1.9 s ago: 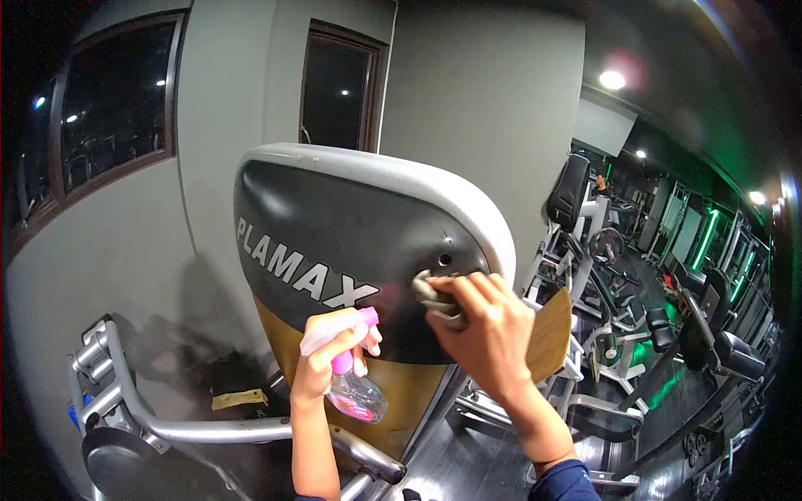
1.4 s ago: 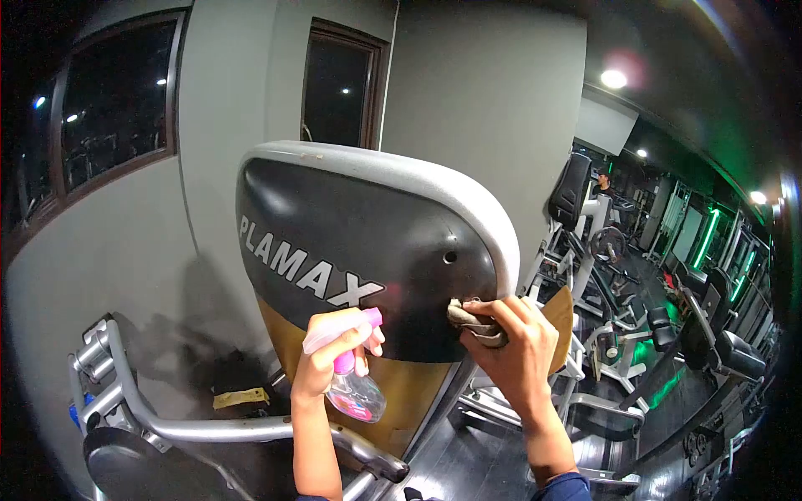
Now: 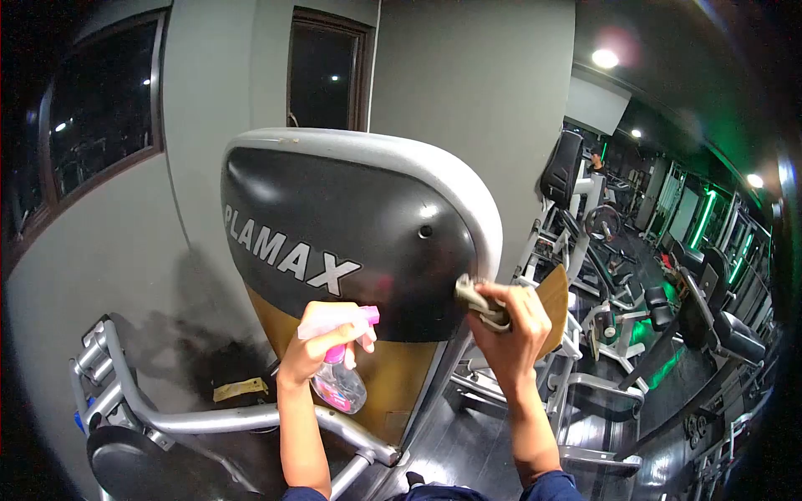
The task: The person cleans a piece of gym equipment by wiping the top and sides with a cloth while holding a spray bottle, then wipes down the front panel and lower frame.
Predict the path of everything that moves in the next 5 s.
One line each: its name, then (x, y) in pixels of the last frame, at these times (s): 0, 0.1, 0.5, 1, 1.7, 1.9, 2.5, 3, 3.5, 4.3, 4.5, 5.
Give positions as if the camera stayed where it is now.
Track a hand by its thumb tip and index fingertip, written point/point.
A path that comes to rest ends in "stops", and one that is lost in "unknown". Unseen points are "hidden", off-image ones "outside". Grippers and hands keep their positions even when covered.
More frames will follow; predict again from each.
clear spray bottle with pink nozzle: (338, 371) (343, 369) (352, 375) (354, 421) (409, 462) (410, 477) (356, 454) (353, 458) (358, 445) (323, 430) (316, 427) (304, 427)
beige cleaning cloth: (481, 303) (485, 282) (452, 360) (455, 366) (442, 366) (432, 364) (428, 367) (442, 363) (409, 370) (379, 355) (368, 375) (346, 360)
left hand: (360, 325)/(376, 325) (365, 326)/(382, 328) (382, 336)/(390, 343) (392, 373)/(395, 375) (406, 416)/(408, 411) (399, 431)/(407, 430) (356, 404)/(365, 398) (350, 418)/(359, 422) (361, 395)/(374, 391) (333, 384)/(343, 392) (327, 384)/(340, 387) (310, 386)/(323, 390)
right hand: (472, 310)/(483, 291) (473, 295)/(487, 275) (448, 366)/(456, 351) (447, 376)/(457, 360) (444, 378)/(450, 361) (432, 367)/(438, 351) (429, 368)/(439, 355) (439, 366)/(450, 358) (404, 374)/(415, 365) (374, 361)/(388, 350) (366, 381)/(377, 373) (342, 366)/(354, 357)

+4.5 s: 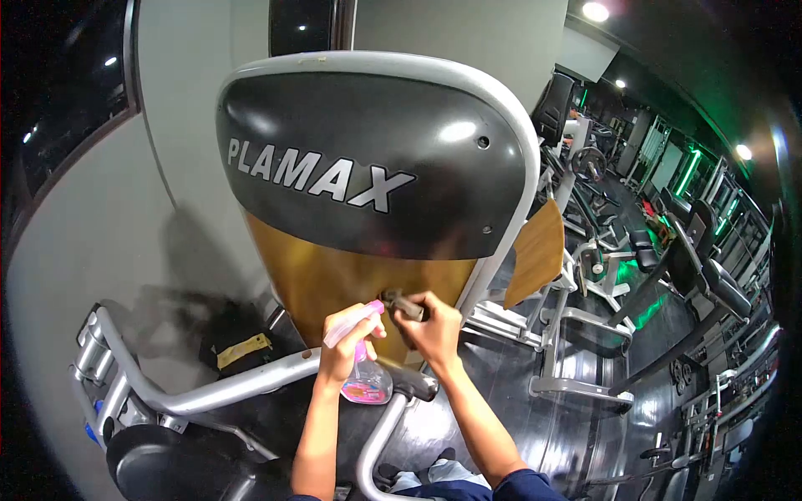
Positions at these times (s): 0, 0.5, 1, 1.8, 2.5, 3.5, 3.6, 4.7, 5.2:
clear spray bottle with pink nozzle: (365, 367) (346, 371) (334, 373) (327, 372) (332, 373) (346, 379) (354, 379) (369, 381) (374, 382)
beige cleaning cloth: (403, 304) (384, 289) (366, 291) (384, 318) (405, 312) (445, 307) (436, 327) (458, 315) (451, 323)
left hand: (373, 316)/(383, 318) (347, 323)/(360, 327) (333, 328)/(346, 331) (332, 331)/(339, 343) (340, 333)/(347, 341) (361, 334)/(370, 340) (376, 334)/(383, 341) (394, 338)/(401, 343) (397, 344)/(398, 351)
right hand: (401, 311)/(412, 301) (380, 297)/(392, 284) (361, 299)/(374, 287) (388, 324)/(395, 311) (403, 321)/(413, 309) (442, 310)/(454, 301) (435, 326)/(446, 318) (452, 314)/(462, 311) (445, 322)/(453, 317)

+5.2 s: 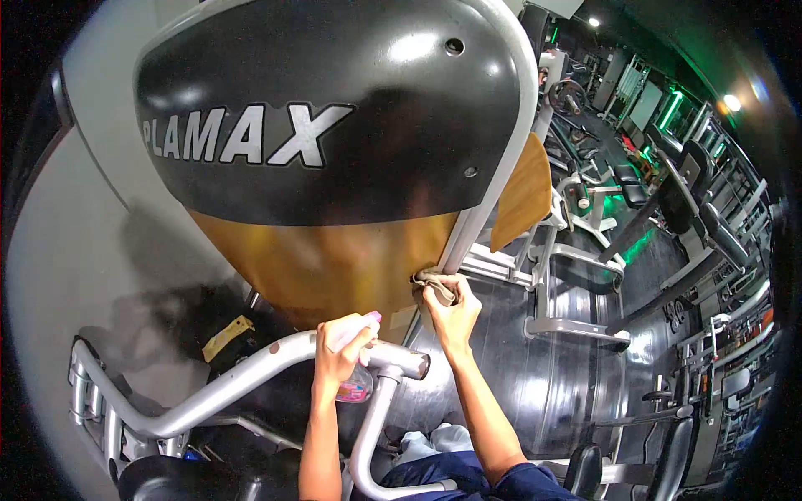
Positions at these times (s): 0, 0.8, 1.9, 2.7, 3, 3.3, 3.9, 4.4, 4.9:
clear spray bottle with pink nozzle: (353, 373) (358, 378) (348, 371) (337, 369) (338, 369) (339, 369) (334, 395) (352, 408) (426, 423)
beige cleaning cloth: (435, 288) (402, 311) (376, 302) (352, 308) (357, 296) (391, 310) (398, 323) (393, 317) (404, 320)
left hand: (373, 325)/(377, 332) (373, 325)/(375, 333) (357, 325)/(364, 332) (343, 326)/(351, 337) unknown
right hand: (428, 288)/(437, 281) (403, 310)/(410, 304) (380, 311)/(390, 299) (359, 316)/(360, 305) (366, 310)/(371, 294) (396, 320)/(400, 303) (398, 329)/(404, 315) (392, 319)/(397, 308) (401, 315)/(405, 305)

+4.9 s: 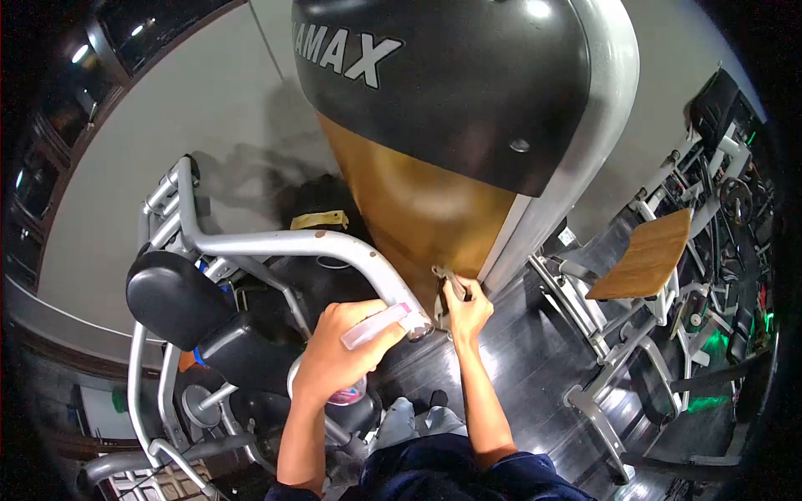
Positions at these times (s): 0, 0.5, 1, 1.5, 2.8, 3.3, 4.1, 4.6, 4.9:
clear spray bottle with pink nozzle: (356, 363) (397, 380) (416, 380) (422, 373) (421, 371) (422, 365) (420, 363) stops
beige cleaning cloth: (447, 288) (463, 299) (461, 315) (461, 322) (445, 314) (438, 314) (439, 309) (447, 322) (450, 317)
left hand: (400, 330)/(394, 336) (419, 351)/(420, 351) (433, 371)/(434, 373) (432, 361)/(434, 364) (429, 357)/(428, 346) (429, 348)/(431, 351) stops
right hand: (447, 283)/(458, 277) (470, 286)/(480, 284) (474, 295)/(477, 296) (475, 301)/(469, 300) (449, 296)/(446, 297) (442, 295)/(440, 295) (445, 293)/(442, 292) (453, 304)/(450, 304) (458, 305)/(455, 302)

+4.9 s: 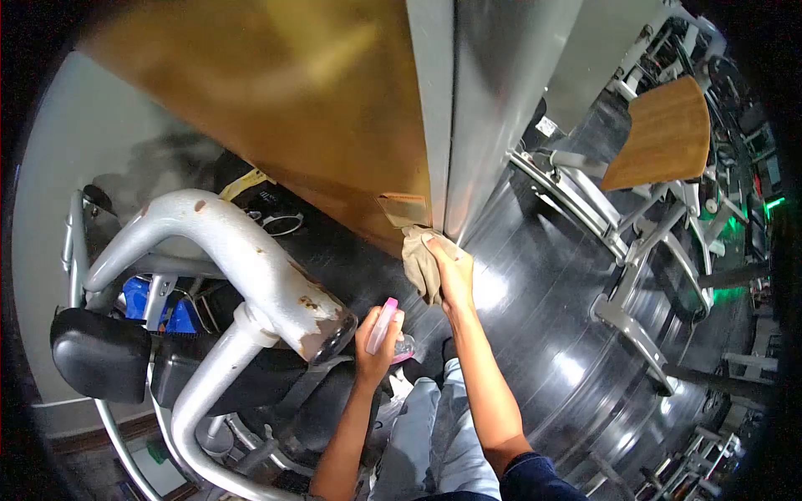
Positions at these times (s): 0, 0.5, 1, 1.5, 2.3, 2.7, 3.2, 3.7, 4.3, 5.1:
clear spray bottle with pink nozzle: (392, 339) (395, 328) (395, 322) (389, 327) (381, 328) (374, 330) (371, 330) (384, 315) (385, 322) (380, 327)
beige cleaning cloth: (421, 262) (423, 260) (429, 265) (435, 276) (400, 267) (370, 260) (392, 268) (423, 273) (425, 274) (409, 270)
left hand: (397, 315)/(399, 320) (399, 306)/(403, 310) (400, 300)/(401, 302) (391, 305)/(394, 305) (381, 304)/(383, 306) (371, 306)/(374, 309) (371, 306)/(373, 309) (388, 292)/(389, 295) (385, 298)/(388, 299) (379, 309)/(382, 311)
right hand: (428, 239)/(423, 236) (431, 240)/(429, 236) (435, 247)/(433, 245) (442, 254)/(437, 254) (412, 250)/(417, 247) (379, 237)/(379, 237) (398, 251)/(397, 250) (427, 257)/(428, 256) (430, 257)/(433, 257) (412, 256)/(411, 255)

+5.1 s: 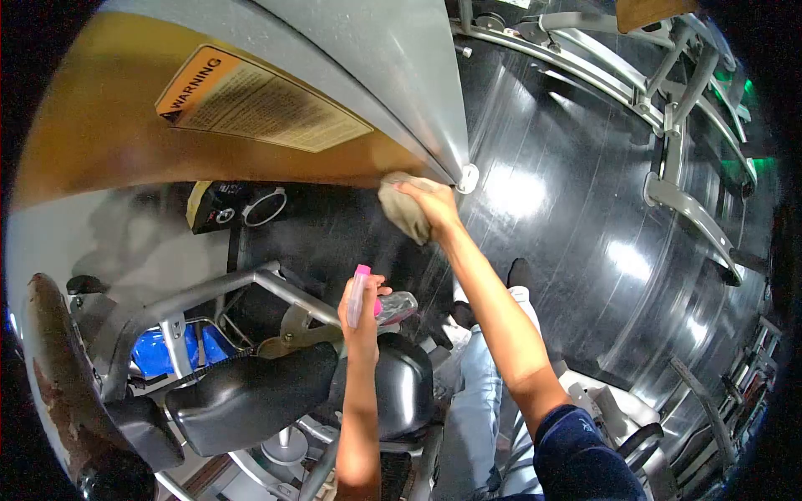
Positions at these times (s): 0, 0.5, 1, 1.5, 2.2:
clear spray bottle with pink nozzle: (381, 304) (383, 313) (399, 322) (500, 373) hidden
beige cleaning cloth: (403, 207) (386, 208) (454, 224) (606, 347) hidden
left hand: (370, 281)/(379, 280) (372, 292)/(380, 288) (391, 299)/(398, 294) (513, 356)/(507, 355) unknown
right hand: (400, 187)/(400, 186) (384, 189)/(391, 187) (456, 199)/(452, 198) (636, 312)/(618, 299) unknown

